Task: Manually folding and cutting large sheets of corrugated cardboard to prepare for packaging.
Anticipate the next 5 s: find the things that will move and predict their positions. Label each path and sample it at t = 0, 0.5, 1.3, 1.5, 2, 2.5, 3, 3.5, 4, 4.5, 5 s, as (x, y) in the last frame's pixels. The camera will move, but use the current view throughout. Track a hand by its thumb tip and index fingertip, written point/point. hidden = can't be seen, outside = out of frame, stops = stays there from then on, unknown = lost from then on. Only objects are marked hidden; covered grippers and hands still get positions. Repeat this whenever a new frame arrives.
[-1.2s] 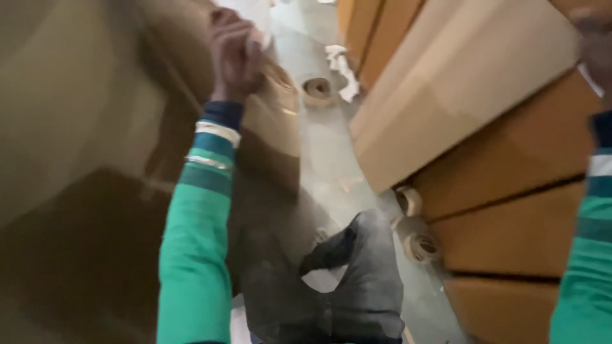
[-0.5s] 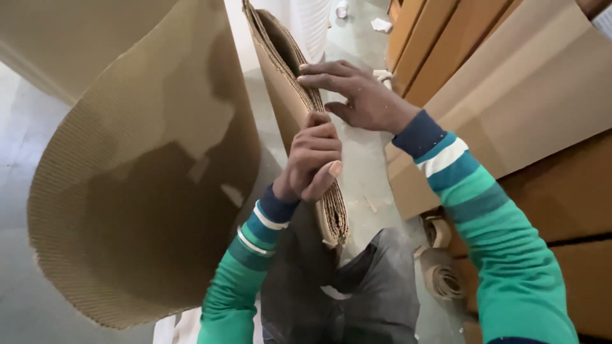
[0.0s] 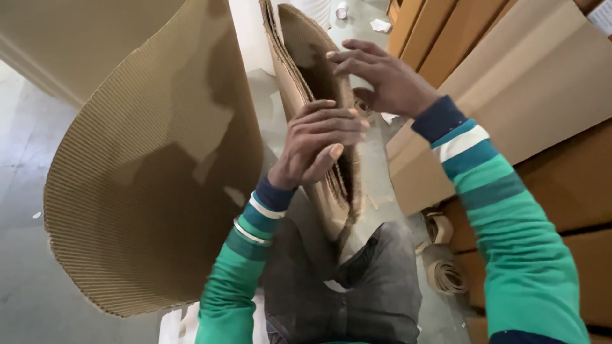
stack of corrugated cardboard sheets: (311, 153) (288, 141) (283, 167) (278, 169) (277, 166) (298, 166) (297, 165) (289, 167) (300, 170) (358, 161) (364, 170)
single corrugated cardboard sheet: (335, 91) (378, 157) (376, 101) (370, 124) (262, 111) (273, 108) (282, 110) (271, 106) (270, 101) hidden hidden
left hand: (341, 146)/(355, 141) (296, 133)/(289, 142) (359, 163)/(346, 175) (374, 163)/(362, 173) (391, 158)/(383, 156) (382, 160)/(382, 141) (381, 156)/(379, 137) (379, 157)/(379, 139) (384, 150)/(381, 129) (323, 139)/(300, 106) (332, 144)/(316, 104)
right hand: (355, 90)/(339, 71) (422, 70)/(424, 54) (382, 46)/(387, 44) (332, 63)/(340, 49) (294, 126)/(294, 101) (329, 115)/(315, 126) (465, 135)/(425, 105) (397, 160)/(396, 142) (386, 175)/(395, 143) (466, 133)/(481, 118) (469, 137)/(472, 129)

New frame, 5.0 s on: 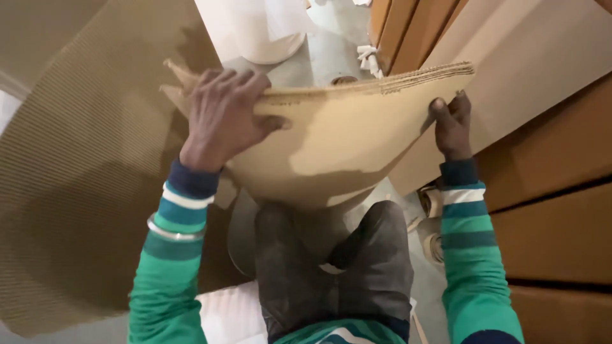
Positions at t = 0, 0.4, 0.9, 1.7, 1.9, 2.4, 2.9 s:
stack of corrugated cardboard sheets: (330, 143) (316, 145) (314, 151) (301, 154) (300, 141) (302, 133) (292, 151)
left hand: (288, 120)/(264, 79) (204, 128)/(170, 97) (222, 146)/(216, 127) (230, 161)/(206, 135) (231, 158)/(217, 140) (224, 152)/(218, 142) (219, 155)/(212, 150)
right hand: (436, 97)/(440, 89) (429, 99)/(434, 105) (431, 106)/(429, 94) (388, 149)/(398, 124) (379, 148)/(387, 127) (376, 136)/(391, 116) (365, 158)/(381, 127)

